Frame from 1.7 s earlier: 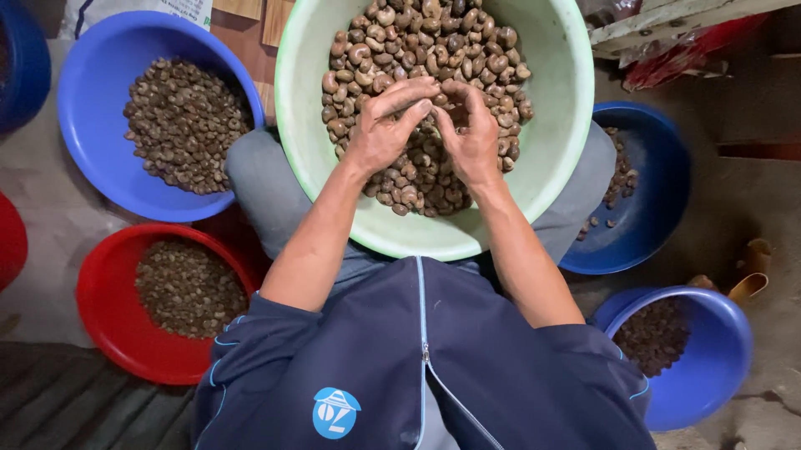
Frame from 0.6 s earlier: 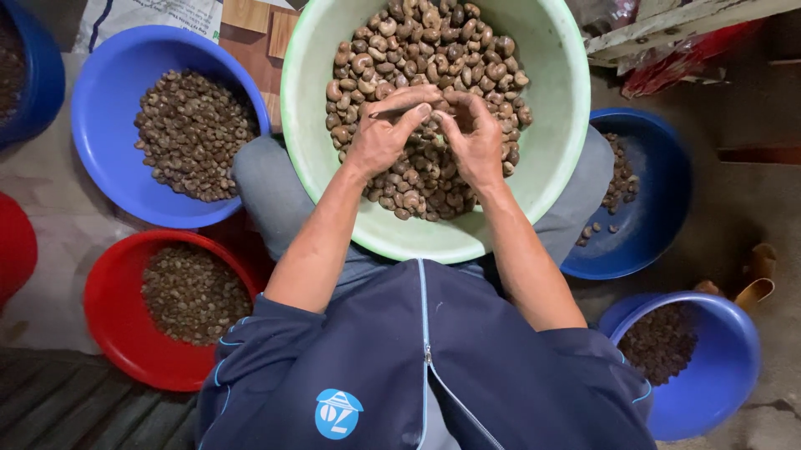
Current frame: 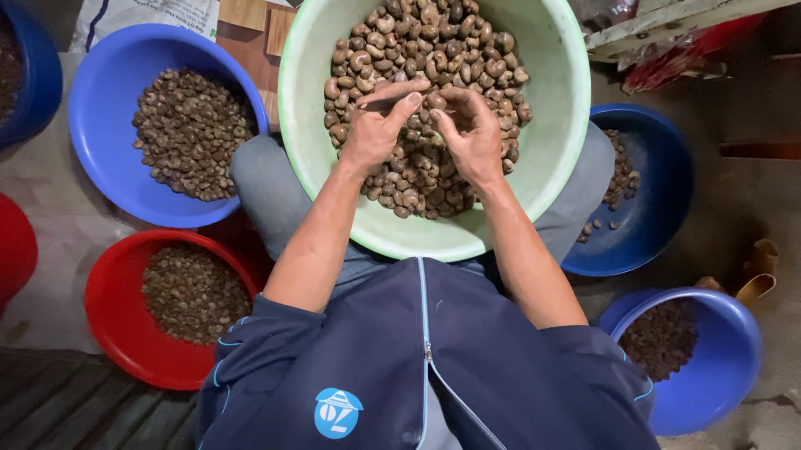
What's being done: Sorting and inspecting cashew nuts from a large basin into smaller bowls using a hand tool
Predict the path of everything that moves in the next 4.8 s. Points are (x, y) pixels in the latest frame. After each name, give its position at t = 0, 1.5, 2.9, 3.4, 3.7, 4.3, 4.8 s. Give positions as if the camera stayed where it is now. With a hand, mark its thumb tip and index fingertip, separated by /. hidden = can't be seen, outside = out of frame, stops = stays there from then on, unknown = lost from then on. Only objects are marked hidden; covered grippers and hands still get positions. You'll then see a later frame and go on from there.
small dark metal knife: (380, 104) (391, 111) (390, 105) (396, 111) (404, 112) (396, 117) (391, 113)
brown cashew nut: (436, 101) (439, 106) (656, 159) hidden hidden hidden hidden
left hand: (416, 100)/(425, 88) (428, 100)/(436, 90) (415, 103)/(423, 86) (413, 109)/(418, 94) (415, 113)/(423, 95) (425, 115)/(434, 96) (424, 111)/(435, 95)
right hand: (434, 116)/(442, 95) (443, 112)/(439, 88) (659, 168)/(685, 150) (458, 132)/(458, 98) (454, 114)/(450, 108) (437, 115)/(439, 91) (432, 117)/(440, 90)

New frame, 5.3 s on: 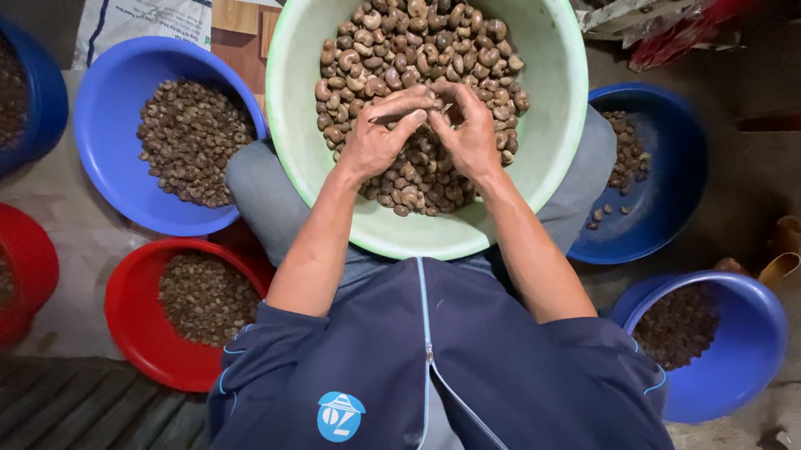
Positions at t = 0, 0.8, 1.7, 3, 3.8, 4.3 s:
small dark metal knife: (390, 117) (383, 113) (382, 114) (380, 110) stops
brown cashew nut: (436, 104) (433, 104) (430, 102) (431, 102) (436, 98) (652, 109)
left hand: (421, 120)/(431, 105) (414, 112)/(425, 97) (418, 107)/(428, 99) (418, 106)/(427, 97) (421, 104)/(430, 97) (410, 101)/(414, 84)
right hand: (434, 118)/(436, 89) (424, 117)/(436, 88) (430, 113)/(435, 90) (430, 110)/(437, 85) (437, 107)/(439, 84) (634, 118)/(665, 96)

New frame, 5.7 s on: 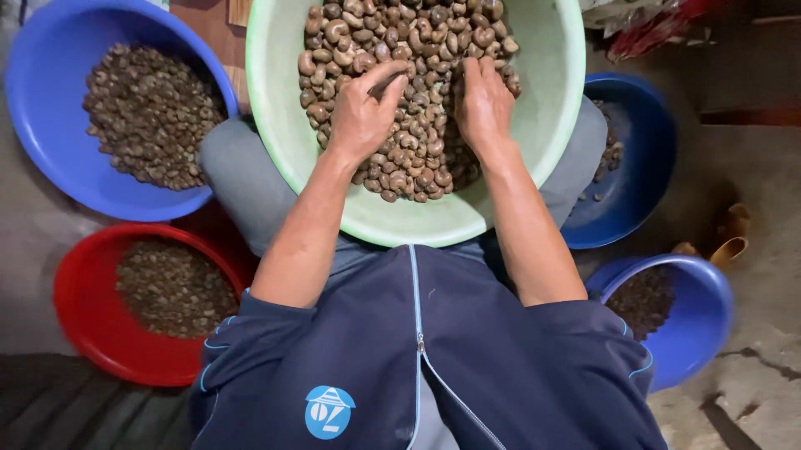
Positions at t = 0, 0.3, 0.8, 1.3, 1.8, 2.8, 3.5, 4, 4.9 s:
left hand: (401, 82)/(407, 65) (403, 84)/(409, 68) (416, 86)/(420, 60) (415, 84)/(423, 64) (414, 84)/(424, 65) (416, 94)/(431, 79) (422, 87)/(430, 76) (421, 83)/(430, 72) (419, 94)/(432, 79)
right hand: (473, 90)/(469, 71) (458, 84)/(473, 77) (430, 80)/(425, 67) (440, 76)/(435, 59) (426, 90)/(436, 70) (423, 95)/(436, 71) (422, 88)/(434, 69) (425, 87)/(437, 66) (432, 91)/(439, 67)

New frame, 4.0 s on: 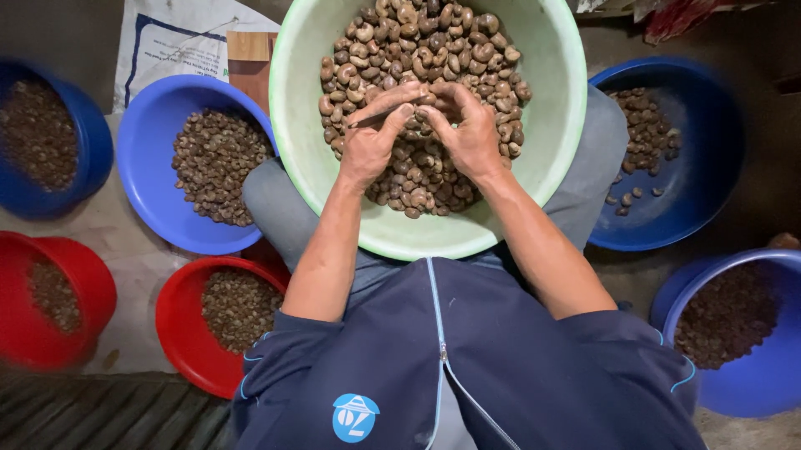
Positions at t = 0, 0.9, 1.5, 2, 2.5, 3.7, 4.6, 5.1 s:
small dark metal knife: (373, 120) (381, 120) (379, 121) (376, 116) (376, 114) (370, 110) (363, 151) (375, 138)
brown cashew nut: (424, 98) (428, 95) (426, 93) (427, 93) (425, 100) (675, 99) hidden hidden
left hand: (412, 106)/(420, 94) (416, 116)/(426, 100) (412, 110)/(419, 98) (414, 108)/(423, 97) (412, 105)/(422, 96) (396, 104)/(404, 88) (374, 144)/(386, 130) (384, 132)/(391, 120)
right hand: (422, 108)/(431, 87) (430, 110)/(433, 87) (435, 99)/(427, 91) (432, 102)/(427, 87) (431, 106)/(423, 87) (693, 107)/(716, 95) (449, 180)/(450, 159) (448, 194)/(441, 174)

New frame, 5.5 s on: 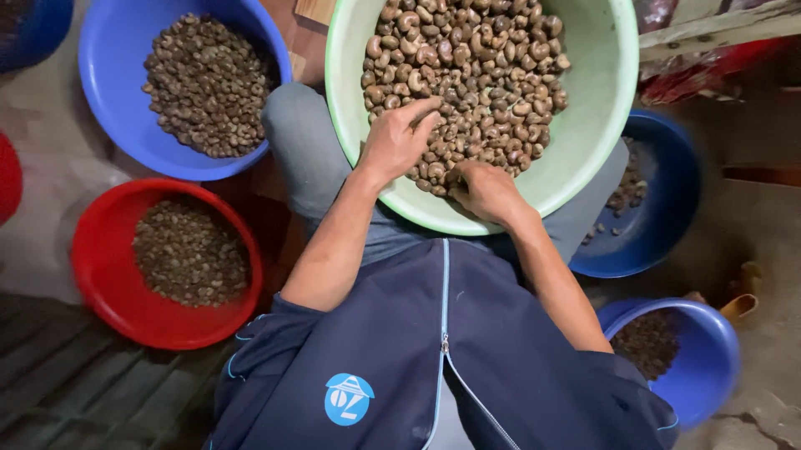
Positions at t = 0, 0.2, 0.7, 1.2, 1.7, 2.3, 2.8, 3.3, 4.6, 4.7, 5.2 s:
small dark metal knife: (421, 119) (411, 113) (444, 130) (434, 111) (430, 109) (425, 106) (430, 108) (433, 116) (424, 104) stops
brown cashew nut: hidden (461, 137) (476, 113) (476, 102) (472, 107) (469, 107) (474, 110) (478, 109) hidden hidden hidden
left hand: (433, 116)/(441, 105) (442, 107)/(449, 97) (471, 123)/(481, 108) (471, 107)/(481, 99) (467, 109)/(472, 101) (463, 105)/(471, 96) (467, 110)/(473, 100) (472, 107)/(481, 96) (450, 99)/(455, 85) (452, 95)/(458, 87) (450, 102)/(456, 90)
right hand: (456, 192)/(459, 181) (463, 144)/(465, 132) (475, 121)/(478, 105) (472, 113)/(479, 89) (466, 118)/(476, 91) (462, 115)/(477, 95) (463, 120)/(478, 102) (482, 113)/(470, 92) (657, 168)/(681, 151) (632, 149)/(642, 132) (456, 172)/(468, 153)

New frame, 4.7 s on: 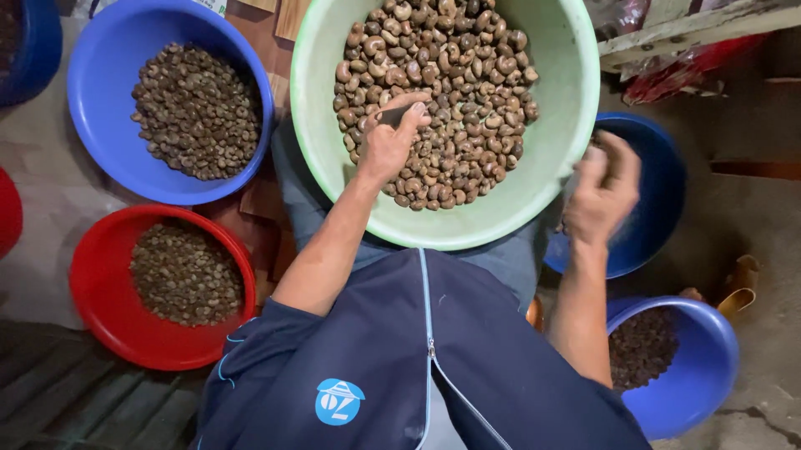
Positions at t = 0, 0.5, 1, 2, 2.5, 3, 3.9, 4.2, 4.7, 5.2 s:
brown cashew nut: hidden hidden (446, 112) (446, 117) (447, 117) (444, 118) (476, 108) (613, 139) hidden hidden
left hand: (418, 106)/(425, 97) (419, 112)/(424, 101) (433, 113)/(443, 103) (435, 120)/(444, 110) (434, 116)/(443, 106) (431, 118)/(441, 108) (425, 114)/(434, 104) (428, 117)/(433, 108) (426, 117)/(432, 106) (430, 123)/(436, 112)
right hand: (598, 150)/(607, 133) (438, 179)/(448, 160) (444, 119)/(449, 99) (443, 126)/(452, 106) (444, 125)/(454, 108) (442, 127)/(446, 116) (479, 113)/(471, 111) (607, 147)/(622, 139) (483, 149)/(490, 124) (448, 157)/(458, 143)

